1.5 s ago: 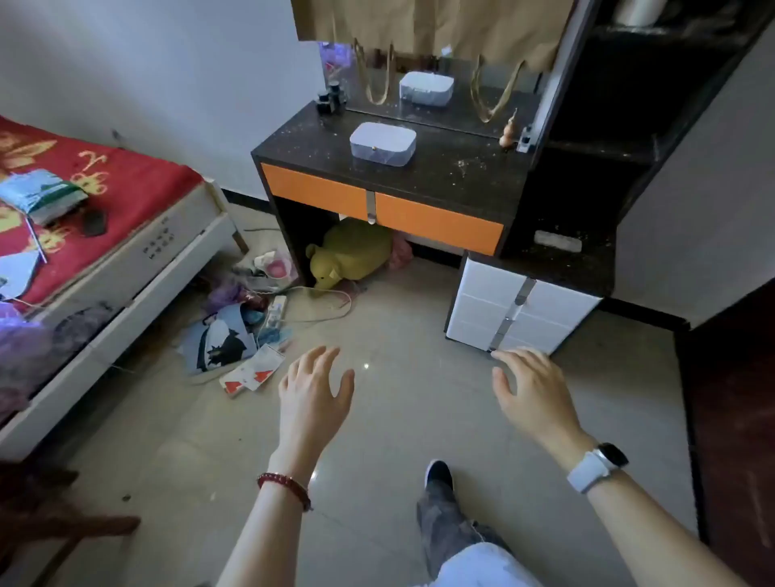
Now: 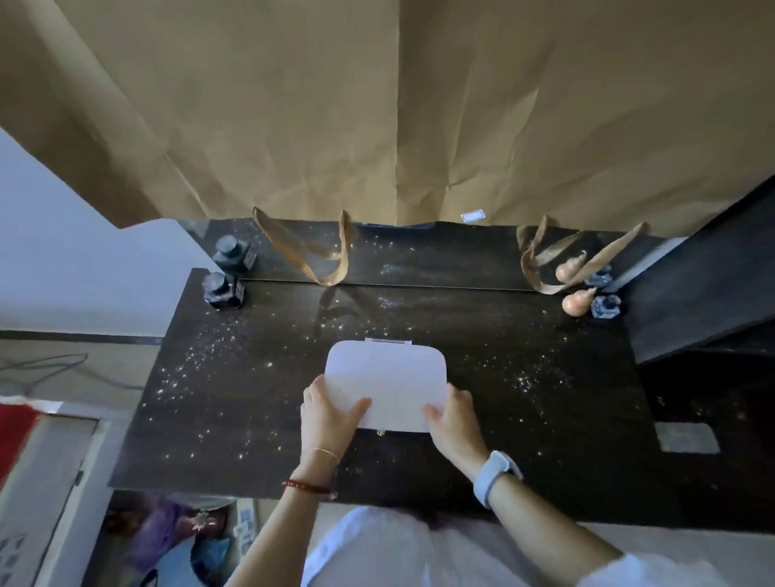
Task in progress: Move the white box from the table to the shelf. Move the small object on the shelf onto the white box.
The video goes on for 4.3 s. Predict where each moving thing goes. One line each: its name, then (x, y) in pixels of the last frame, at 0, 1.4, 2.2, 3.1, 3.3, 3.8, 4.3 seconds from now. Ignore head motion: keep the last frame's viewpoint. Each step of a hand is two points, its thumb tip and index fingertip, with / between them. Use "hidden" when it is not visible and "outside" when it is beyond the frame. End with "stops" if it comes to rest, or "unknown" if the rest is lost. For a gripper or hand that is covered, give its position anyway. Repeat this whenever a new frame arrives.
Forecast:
white lidded box: (385, 385) outside outside stops
small clear plastic case: (687, 437) (687, 437) (688, 436) (754, 366) (737, 333) (726, 329) (737, 325)
left hand: (368, 401)/(328, 380) outside/(723, 295) (664, 452)/(630, 415) (666, 453)/(631, 420) (670, 453)/(633, 426) (669, 447)/(644, 409) (646, 406)/(605, 383)
right hand: (426, 404)/(437, 391) outside (711, 461)/(700, 424) (771, 394)/(769, 371) (730, 354)/(743, 343) (724, 372)/(722, 355) (710, 405)/(685, 375)

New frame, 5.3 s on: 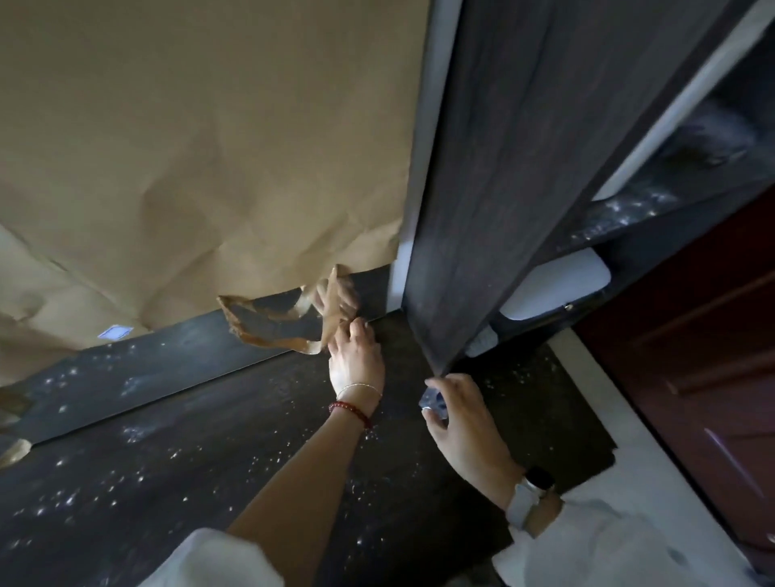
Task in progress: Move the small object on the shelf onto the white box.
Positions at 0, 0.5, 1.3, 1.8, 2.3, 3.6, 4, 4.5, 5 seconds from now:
small orange gourd: (425, 366) (465, 386) (542, 250) (543, 257) stops
small clear glass bottle: (434, 403) (545, 378) (576, 246) stops
dark ink bottle: hidden hidden hidden hidden outside outside outside outside (665, 400)
left hand: (370, 343)/(357, 320) (484, 390)/(470, 370) (554, 259)/(531, 236) (569, 317)/(527, 280) outside outside outside outside (519, 359)/(470, 317)
right hand: (422, 414)/(425, 383) (529, 386)/(539, 350) (570, 259)/(583, 234) (596, 328)/(602, 291) outside outside outside outside (621, 407)/(644, 346)

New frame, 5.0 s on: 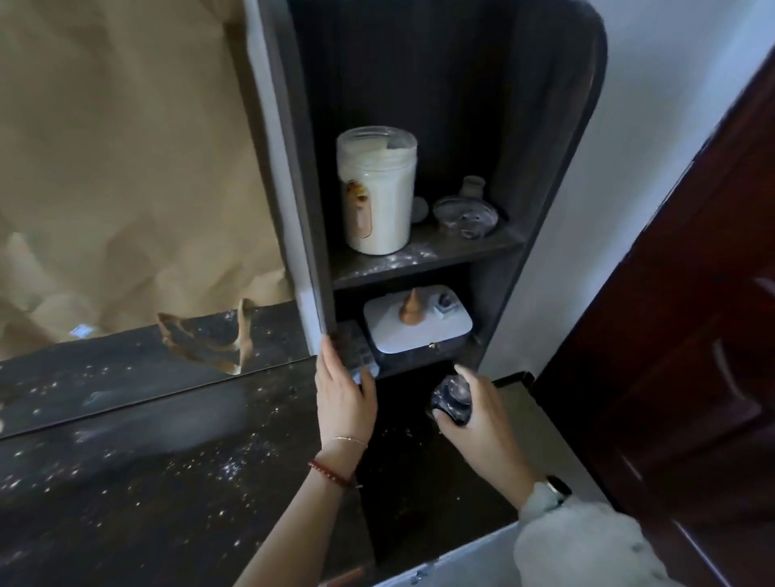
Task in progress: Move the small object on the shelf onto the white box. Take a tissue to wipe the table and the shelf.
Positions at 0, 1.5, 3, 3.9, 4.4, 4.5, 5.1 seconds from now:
dark ink bottle: (453, 398) (394, 325) stops
left hand: (361, 369)/(325, 335) (372, 449)/(356, 414) unknown
right hand: (434, 409)/(451, 362) (430, 433)/(429, 408) unknown

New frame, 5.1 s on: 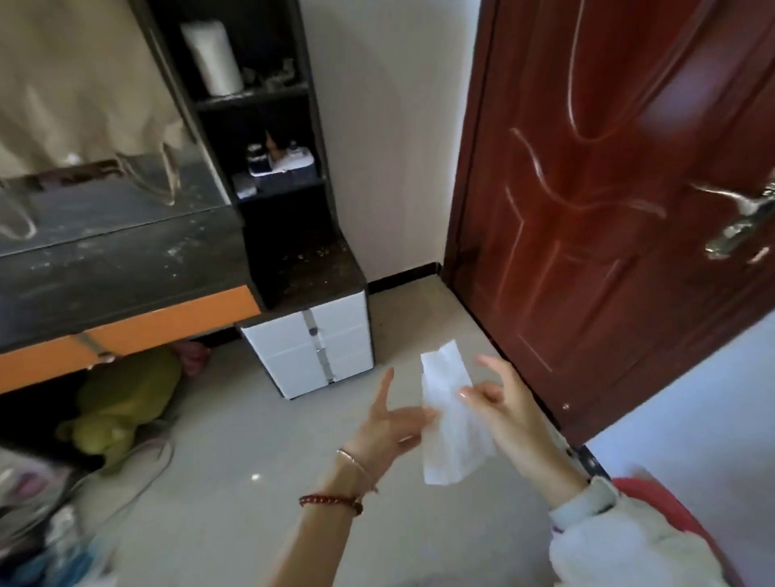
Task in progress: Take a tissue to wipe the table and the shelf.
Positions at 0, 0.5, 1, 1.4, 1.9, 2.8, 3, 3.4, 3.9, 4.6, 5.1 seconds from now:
white tissue: (453, 414) (338, 340) (340, 244) (339, 266) (335, 253) (308, 294) (304, 291) (270, 281) (287, 272) (332, 276) (337, 267)
left hand: (435, 415)/(398, 369) (324, 342)/(318, 327) (296, 273)/(287, 267) (294, 290)/(281, 282) (299, 303)/(284, 300) (284, 319)/(270, 319) (285, 319)/(268, 320) (278, 323)/(266, 319) (280, 324)/(267, 323) (299, 295)/(289, 297) (308, 288)/(295, 290)
right hand: (459, 394)/(462, 366) (351, 330)/(348, 321) (343, 238)/(349, 243) (340, 276)/(344, 281) (325, 260)/(331, 252) (313, 291)/(308, 298) (313, 297)/(303, 293) (270, 297)/(267, 290) (288, 284)/(283, 279) (336, 284)/(327, 279) (347, 273)/(335, 271)

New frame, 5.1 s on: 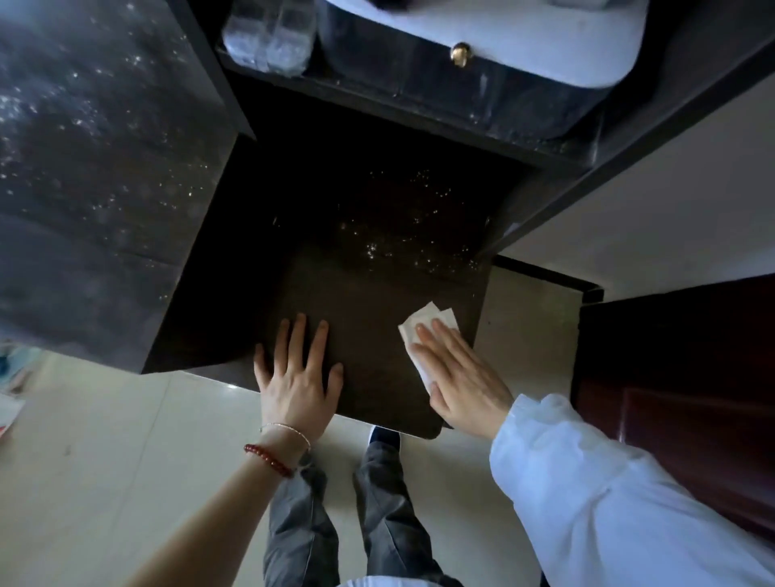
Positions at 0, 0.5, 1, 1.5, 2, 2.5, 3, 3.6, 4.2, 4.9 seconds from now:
white tissue: (430, 338) (448, 281) (432, 247) (409, 227) (459, 204) (457, 194) (399, 175) (310, 223) (294, 243) (264, 352)
left hand: (336, 363)/(318, 327) (330, 350)/(306, 314) (312, 334)/(287, 301) (312, 335)/(288, 301) (313, 335)/(287, 301) (313, 335)/(288, 301) (313, 337)/(291, 302) (287, 351)/(274, 320) (279, 367)/(272, 334) (229, 420)/(223, 387)
right hand: (436, 379)/(418, 343) (426, 302)/(425, 264) (401, 265)/(413, 227) (377, 243)/(391, 203) (415, 204)/(448, 178) (418, 190)/(453, 167) (369, 192)/(382, 156) (288, 256)/(276, 212) (288, 282)/(263, 239) (274, 398)/(258, 373)

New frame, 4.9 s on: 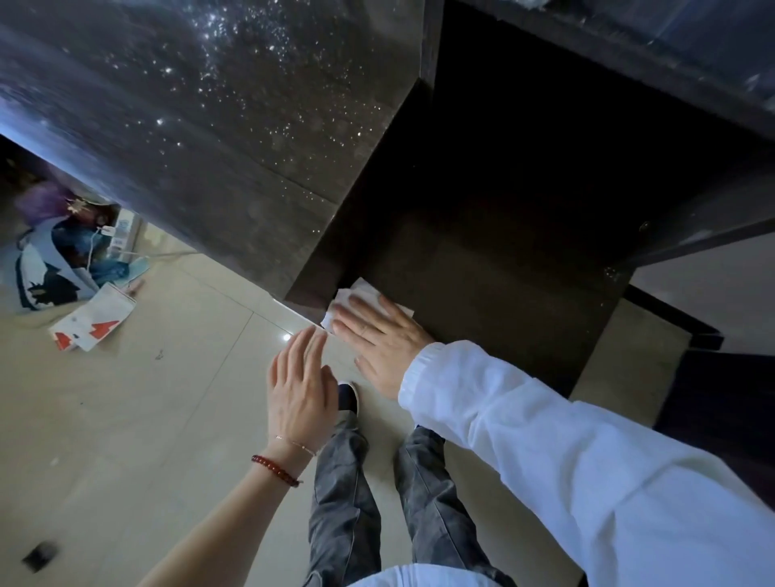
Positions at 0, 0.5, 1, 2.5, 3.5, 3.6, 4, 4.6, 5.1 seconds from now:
white tissue: (363, 310) (582, 272) (578, 293) (497, 349) (287, 193) (299, 207) (324, 124) (347, 49) outside
left hand: (324, 365)/(322, 333) (426, 349)/(415, 310) (459, 355)/(443, 311) (403, 364)/(402, 331) (117, 279)/(144, 237) (94, 252)/(123, 211) (101, 145)/(130, 116) (99, 88)/(134, 65) (165, 8)/outside
right hand: (367, 356)/(351, 329) (540, 291)/(570, 252) (535, 309)/(566, 267) (462, 385)/(469, 342) (252, 249)/(292, 196) (224, 263)/(282, 228) (249, 163)/(305, 132) (286, 49)/(340, 8) outside

